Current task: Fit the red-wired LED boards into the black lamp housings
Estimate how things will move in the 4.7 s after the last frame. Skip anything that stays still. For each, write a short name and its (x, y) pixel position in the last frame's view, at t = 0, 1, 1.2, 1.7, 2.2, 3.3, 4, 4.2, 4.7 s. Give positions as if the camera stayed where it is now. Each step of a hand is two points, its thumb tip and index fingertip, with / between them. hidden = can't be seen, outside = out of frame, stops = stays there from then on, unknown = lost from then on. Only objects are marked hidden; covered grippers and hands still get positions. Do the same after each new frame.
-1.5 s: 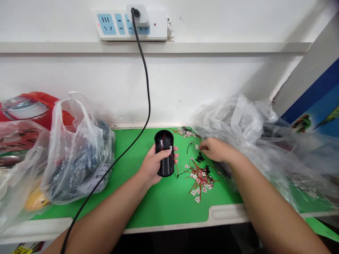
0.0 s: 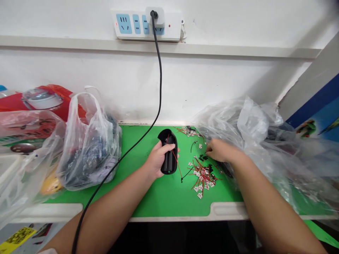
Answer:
small black switch piece: hidden (184, 150) (182, 151) (182, 152) (180, 152) (178, 154) (178, 150) (176, 149) (177, 152)
left hand: (175, 145)/(171, 143) (178, 149)/(173, 144) (179, 149)/(172, 143) (181, 151)/(174, 140) (181, 152)/(173, 139) (176, 155)/(169, 143) (175, 150)/(166, 136) (174, 149)/(161, 132) (175, 153)/(165, 138)
right hand: (210, 155)/(211, 159) (185, 153)/(182, 150) (184, 154)/(182, 151) (184, 154)/(184, 151) (180, 153)/(180, 152) (179, 162)/(171, 153) (178, 156)/(173, 148) (176, 156)/(172, 147) (179, 160)/(170, 151)

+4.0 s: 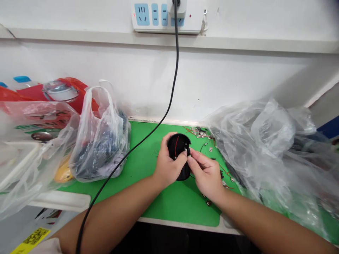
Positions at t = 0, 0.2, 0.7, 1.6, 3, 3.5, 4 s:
black lamp housing with red wire: (180, 154) (177, 153) (179, 155) (181, 159) (190, 155) stops
left hand: (185, 151)/(177, 135) (184, 150)/(172, 131) (185, 154)/(176, 137) (190, 153)/(182, 143) (199, 171)/(195, 148) (198, 172)/(196, 151) (193, 168)/(192, 150)
right hand: (188, 158)/(183, 149) (187, 157)/(182, 148) (189, 162)/(180, 151) (197, 149)/(190, 145) (197, 158)/(195, 139) (194, 160)/(193, 141) (196, 172)/(194, 146)

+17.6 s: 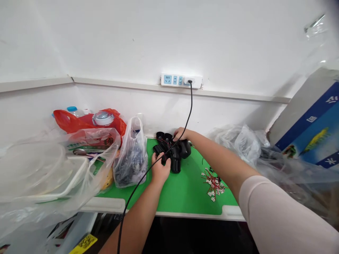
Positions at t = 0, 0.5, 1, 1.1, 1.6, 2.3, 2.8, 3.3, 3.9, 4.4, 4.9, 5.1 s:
black lamp housing with red wire: hidden (202, 145) (205, 145) (206, 147) (194, 147) (195, 155) (196, 156) (194, 153) stops
left hand: (168, 159)/(165, 153) (169, 160)/(164, 152) (201, 148)/(200, 143) (198, 145)/(199, 141) (195, 149)/(195, 145) (196, 154)/(196, 145) (198, 154)/(195, 144) (196, 151)/(193, 145) (195, 152)/(190, 142) (194, 151)/(188, 141) (194, 155)/(189, 141) (194, 155)/(189, 141)
right hand: (175, 141)/(174, 138) (210, 135)/(210, 128) (212, 142)/(219, 135) (209, 145)/(216, 137) (205, 145)/(203, 144) (198, 150)/(194, 150) (198, 148)/(196, 152) (199, 148)/(200, 153) (199, 151)/(199, 153) (200, 151)/(198, 151) (197, 150)/(197, 150) (197, 150)/(196, 150)

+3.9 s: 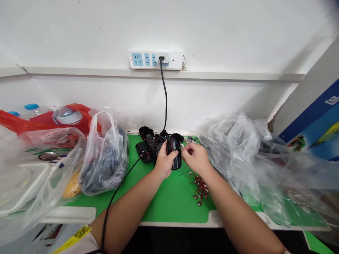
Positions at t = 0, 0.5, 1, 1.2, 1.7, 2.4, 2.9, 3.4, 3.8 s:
black lamp housing with red wire: (175, 152) (173, 151) (174, 152) (174, 152) (174, 151) (173, 150) (174, 151) (173, 151) (177, 159)
left hand: (178, 151)/(173, 140) (177, 151)/(170, 138) (176, 156)/(171, 139) (175, 156)/(171, 139) (176, 155)/(171, 139) (176, 155)/(172, 138) (175, 155)/(171, 138) (173, 152)/(170, 139) (182, 152)/(180, 150)
right hand: (183, 150)/(183, 152) (183, 151)/(181, 150) (179, 150)/(180, 149) (179, 150)/(179, 149) (179, 150)/(178, 149) (180, 151)/(177, 152) (181, 152)/(176, 151) (180, 152)/(174, 151) (193, 145)/(192, 151)

